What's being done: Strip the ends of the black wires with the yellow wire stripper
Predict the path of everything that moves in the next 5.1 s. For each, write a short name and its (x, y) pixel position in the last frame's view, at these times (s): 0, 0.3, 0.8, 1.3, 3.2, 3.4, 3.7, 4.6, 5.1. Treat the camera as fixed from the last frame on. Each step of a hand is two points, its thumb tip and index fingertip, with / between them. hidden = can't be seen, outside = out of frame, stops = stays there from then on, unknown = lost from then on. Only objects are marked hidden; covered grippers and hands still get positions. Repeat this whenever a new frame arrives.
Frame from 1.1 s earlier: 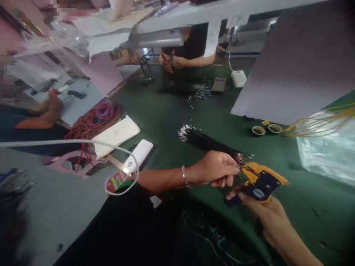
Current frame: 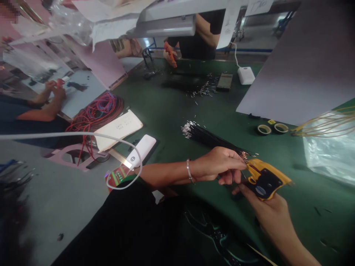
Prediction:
yellow and blue wire stripper: (265, 183) (265, 182) (274, 183) (276, 183) hidden (291, 183) (295, 185) (271, 195) (269, 195)
single black wire: (237, 169) (237, 168) (242, 170) (256, 171) hidden hidden (239, 171) stops
left hand: (248, 169)/(247, 170) (248, 168)/(246, 170) (250, 173)/(248, 178) (263, 178)/(254, 184) (249, 179)/(246, 175) (243, 180)/(239, 181) (234, 170)/(236, 175) (237, 170)/(240, 175) (237, 169)/(242, 174)
right hand: (240, 186)/(238, 191) (240, 183)/(240, 187) (250, 183)/(246, 193) (251, 182)/(250, 195) unknown

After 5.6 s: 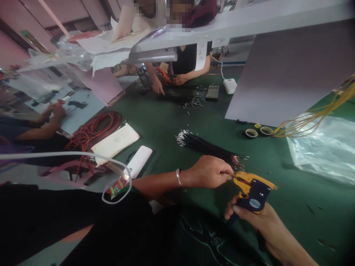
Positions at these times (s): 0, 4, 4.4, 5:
yellow and blue wire stripper: (256, 197) hidden hidden (253, 209)
single black wire: (230, 175) hidden hidden (226, 167)
left hand: (230, 176)/(232, 178) (241, 187)/(237, 190) (236, 182)/(233, 191) (234, 157)/(231, 168)

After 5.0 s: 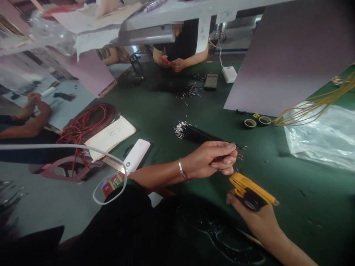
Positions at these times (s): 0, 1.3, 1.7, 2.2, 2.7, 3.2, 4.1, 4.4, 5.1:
yellow and blue wire stripper: (252, 197) (246, 188) (245, 188) (247, 188) (249, 188) (254, 187) (263, 188) stops
single black wire: (229, 157) (231, 159) (229, 162) (231, 161) (233, 161) (232, 158) (236, 166) (237, 169) (237, 170)
left hand: (237, 148)/(234, 158) (239, 153)/(232, 158) (237, 155)/(231, 160) (239, 156)/(231, 161) (240, 156)/(232, 161) (236, 149)/(231, 156) (233, 169)/(245, 170) (238, 172)/(240, 175) (235, 172)/(237, 176)
right hand: (230, 195)/(231, 199) (226, 198)/(229, 205) (228, 201)/(232, 210) (230, 201)/(232, 209) (231, 200)/(234, 209) (232, 198)/(234, 203) (239, 197)/(241, 202) stops

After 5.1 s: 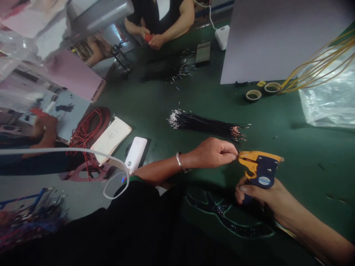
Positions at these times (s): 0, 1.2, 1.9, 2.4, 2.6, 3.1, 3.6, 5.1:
yellow and blue wire stripper: (264, 173) (313, 169) (291, 163) (286, 152) (281, 149) (298, 151) (276, 168) (269, 173)
single black wire: (235, 155) (231, 148) (232, 148) (238, 158) (238, 159) (238, 157) (235, 154) (236, 158)
left hand: (234, 158)/(236, 161) (231, 148)/(230, 152) (232, 149)/(231, 151) (239, 158)/(240, 164) (238, 161)/(240, 166) (238, 161)/(239, 165) (237, 156)/(234, 157) (238, 160)/(240, 163)
right hand: (238, 186)/(242, 191) (271, 180)/(277, 186) (270, 179)/(266, 179) (254, 171)/(256, 162) (247, 165)/(251, 158) (254, 164)/(260, 159) (251, 187)/(251, 182) (242, 188)/(249, 191)

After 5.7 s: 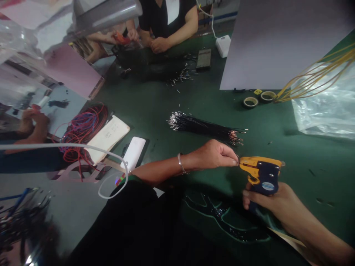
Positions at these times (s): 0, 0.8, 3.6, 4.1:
yellow and blue wire stripper: (267, 178) hidden (288, 162) (288, 162)
single black wire: (236, 162) (229, 153) (239, 155) (240, 155)
left hand: (237, 165)/(239, 167) (232, 155)/(230, 156) (232, 159)/(229, 162) (235, 160)/(234, 162)

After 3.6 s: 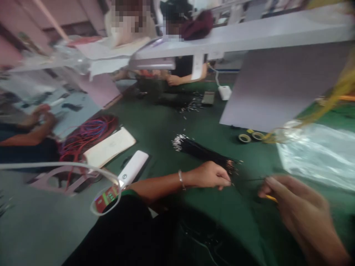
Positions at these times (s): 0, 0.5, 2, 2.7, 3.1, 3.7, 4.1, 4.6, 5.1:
yellow and blue wire stripper: (272, 198) (272, 198) (272, 198) (272, 198) (272, 198) (272, 198) (272, 198) (272, 198) (288, 202)
single black wire: (239, 183) (254, 183) (257, 189) (280, 184) (275, 178) (249, 154) (241, 148) (234, 145) (238, 149)
left hand: (232, 186)/(230, 188) (235, 187)/(235, 189) (237, 192)/(238, 194) (236, 181)/(234, 184) (230, 171)/(228, 173) (215, 146)/(215, 146) (213, 140)/(213, 141) (207, 137)/(210, 137) (216, 153)/(219, 153)
right hand: (265, 182)/(267, 188) (290, 173)/(288, 180) (281, 174)/(276, 175) (320, 175)/(314, 178) (324, 179)/(320, 182) (277, 164)/(280, 166) (266, 159)/(270, 157) (295, 206)/(305, 197) (290, 218)/(295, 216)

